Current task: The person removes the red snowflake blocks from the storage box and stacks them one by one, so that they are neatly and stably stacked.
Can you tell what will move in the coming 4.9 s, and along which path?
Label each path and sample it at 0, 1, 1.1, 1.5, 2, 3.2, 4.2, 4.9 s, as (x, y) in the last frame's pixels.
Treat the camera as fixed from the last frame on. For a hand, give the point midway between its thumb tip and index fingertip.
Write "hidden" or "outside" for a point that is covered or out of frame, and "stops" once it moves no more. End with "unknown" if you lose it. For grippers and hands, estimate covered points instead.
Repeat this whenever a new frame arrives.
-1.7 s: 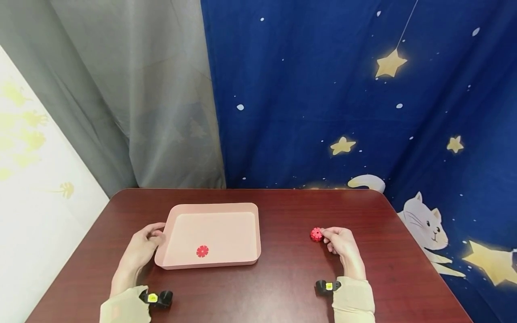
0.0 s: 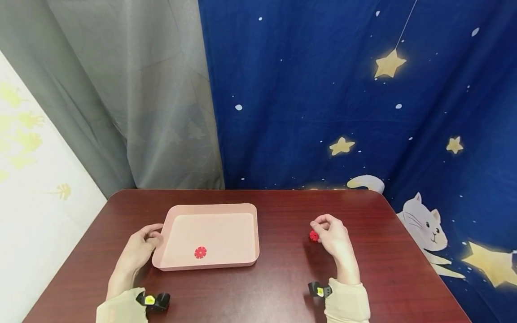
red snowflake block: (200, 252) (200, 252) (200, 252) (201, 252) (201, 249) (209, 239) (224, 225) (289, 226)
right hand: (307, 224) (217, 237) (213, 241) (198, 249) (198, 252) (207, 241) (221, 224) (286, 225)

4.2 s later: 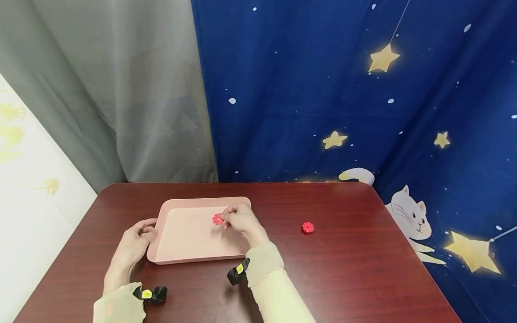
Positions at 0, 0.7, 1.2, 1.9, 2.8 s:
red snowflake block: (218, 219) (283, 219) (306, 223) stops
right hand: (216, 218) (280, 218) (304, 223) (308, 225) (308, 226)

